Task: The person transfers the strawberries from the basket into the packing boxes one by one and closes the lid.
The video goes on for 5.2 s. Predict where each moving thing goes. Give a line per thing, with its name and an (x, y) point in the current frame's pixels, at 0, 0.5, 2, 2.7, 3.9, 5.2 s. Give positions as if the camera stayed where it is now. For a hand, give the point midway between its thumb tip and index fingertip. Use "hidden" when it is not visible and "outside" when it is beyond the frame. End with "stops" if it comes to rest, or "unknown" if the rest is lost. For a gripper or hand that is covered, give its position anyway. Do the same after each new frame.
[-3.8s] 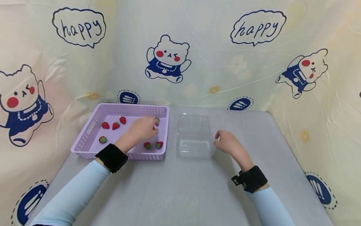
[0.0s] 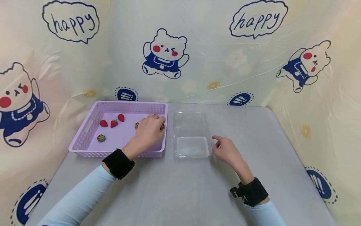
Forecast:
red strawberry: (162, 127) (167, 125) (185, 137) (186, 140) hidden hidden
left hand: (158, 126) (165, 125) (180, 138) stops

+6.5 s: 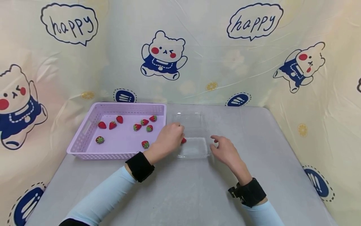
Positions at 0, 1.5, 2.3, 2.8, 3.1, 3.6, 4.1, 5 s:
red strawberry: (146, 145) (146, 145) (146, 145) hidden hidden hidden hidden (150, 138)
left hand: (177, 135) (147, 133) (143, 142) (142, 143) (143, 144) (142, 144) (143, 144) (146, 140)
right hand: (206, 141) (193, 136) (188, 137) (182, 139) (181, 139) (181, 140) (182, 140) (185, 139)

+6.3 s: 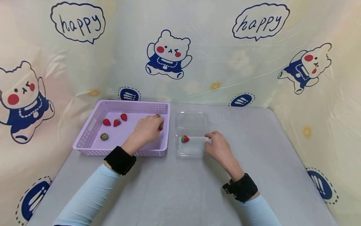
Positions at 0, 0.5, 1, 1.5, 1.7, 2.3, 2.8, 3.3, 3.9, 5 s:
red strawberry: (161, 128) (164, 125) (167, 124) (173, 124) (178, 126) (185, 131) (189, 133) (191, 135) (194, 136) (195, 138)
left hand: (155, 128) (158, 125) (163, 124) (169, 125) (173, 127) (180, 132) (183, 134) (186, 137) (188, 137) (189, 138)
right hand: (201, 139) (206, 139) (209, 139) (210, 140) stops

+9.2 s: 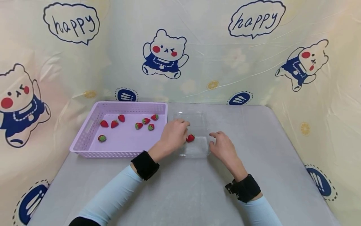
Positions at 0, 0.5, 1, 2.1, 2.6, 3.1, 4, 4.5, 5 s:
left hand: (182, 128) (174, 122) (164, 118) (154, 118) (150, 122) (148, 126) stops
right hand: (206, 139) (203, 139) (199, 140) (198, 140) (198, 140) (198, 140) (198, 140) (199, 140) (202, 139)

